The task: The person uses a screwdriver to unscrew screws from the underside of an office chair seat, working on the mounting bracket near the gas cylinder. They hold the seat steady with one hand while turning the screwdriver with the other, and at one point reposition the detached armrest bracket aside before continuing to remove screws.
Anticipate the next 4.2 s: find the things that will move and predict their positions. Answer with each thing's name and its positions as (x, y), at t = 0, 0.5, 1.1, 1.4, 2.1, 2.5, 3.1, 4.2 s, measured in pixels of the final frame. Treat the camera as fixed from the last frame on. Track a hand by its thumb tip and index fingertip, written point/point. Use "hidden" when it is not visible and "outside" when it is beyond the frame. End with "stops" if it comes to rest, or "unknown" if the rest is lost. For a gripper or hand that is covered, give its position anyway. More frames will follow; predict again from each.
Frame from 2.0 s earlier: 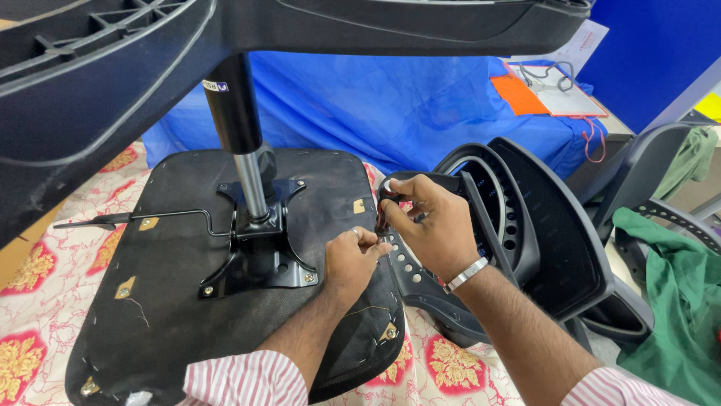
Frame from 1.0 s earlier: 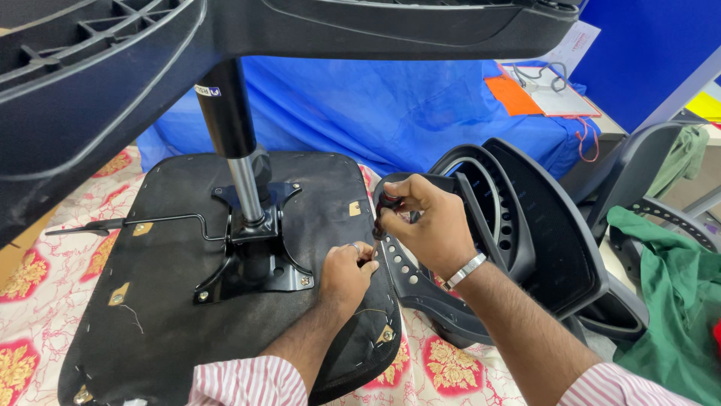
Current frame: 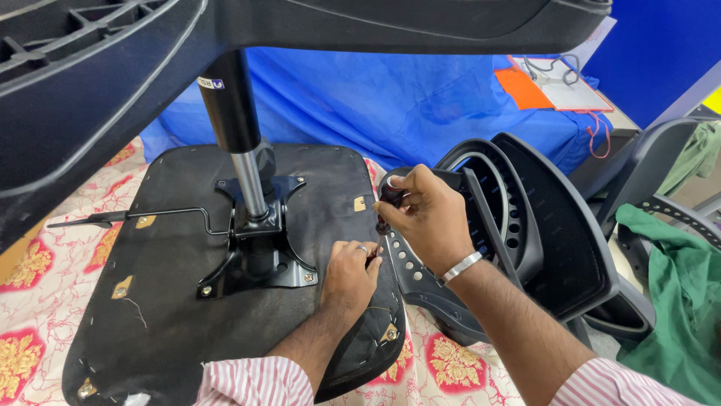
screwdriver with dark red and black handle: (388, 208) (388, 209) (388, 212) (388, 212) (390, 214) (322, 261) (244, 300) (243, 298)
left hand: (379, 259)/(375, 249) (380, 259)/(376, 249) (380, 259)/(378, 249) (380, 260)/(378, 249) (352, 281)/(351, 265) (165, 309)/(161, 305) outside outside
right hand: (379, 208)/(399, 190) (380, 207)/(406, 193) (384, 209)/(411, 190) (377, 209)/(410, 193) (374, 200)/(403, 186) (312, 249)/(343, 220) (230, 298)/(257, 263) (237, 296)/(262, 263)

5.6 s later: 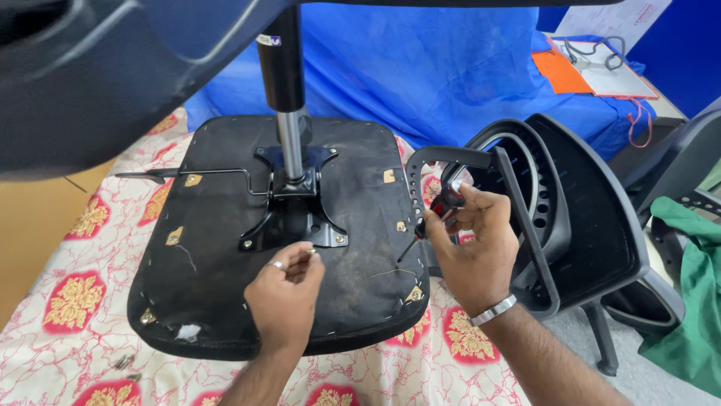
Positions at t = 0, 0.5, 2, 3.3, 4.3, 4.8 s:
screwdriver with dark red and black handle: (430, 219) (438, 215) (431, 210) (414, 114) stops
small metal screw: (313, 251) (386, 173) (386, 169) stops
left hand: (314, 255)/(308, 244) (385, 178)/(381, 170) (389, 168)/(390, 162) stops
right hand: (428, 215)/(464, 193) (434, 217)/(467, 190) (426, 214)/(456, 186) (411, 110)/(433, 87) (408, 109)/(425, 81) (409, 109)/(427, 81)

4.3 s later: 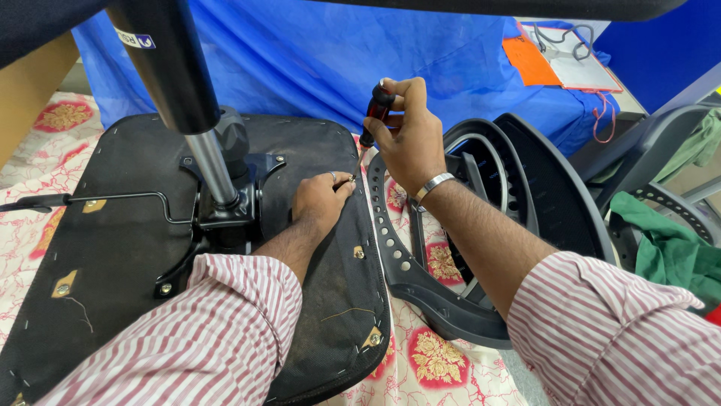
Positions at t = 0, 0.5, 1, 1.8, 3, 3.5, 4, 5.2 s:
left hand: (352, 185)/(349, 179) (351, 186)/(349, 179) (350, 188)/(348, 178) (361, 248)/(354, 221) (358, 266)/(355, 243) stops
right hand: (370, 120)/(390, 87) (372, 121)/(392, 87) (370, 110)/(383, 90) (368, 107)/(394, 92) (364, 98)/(389, 84) (357, 100)/(381, 79) (369, 93)/(390, 75) (360, 101)/(382, 78)

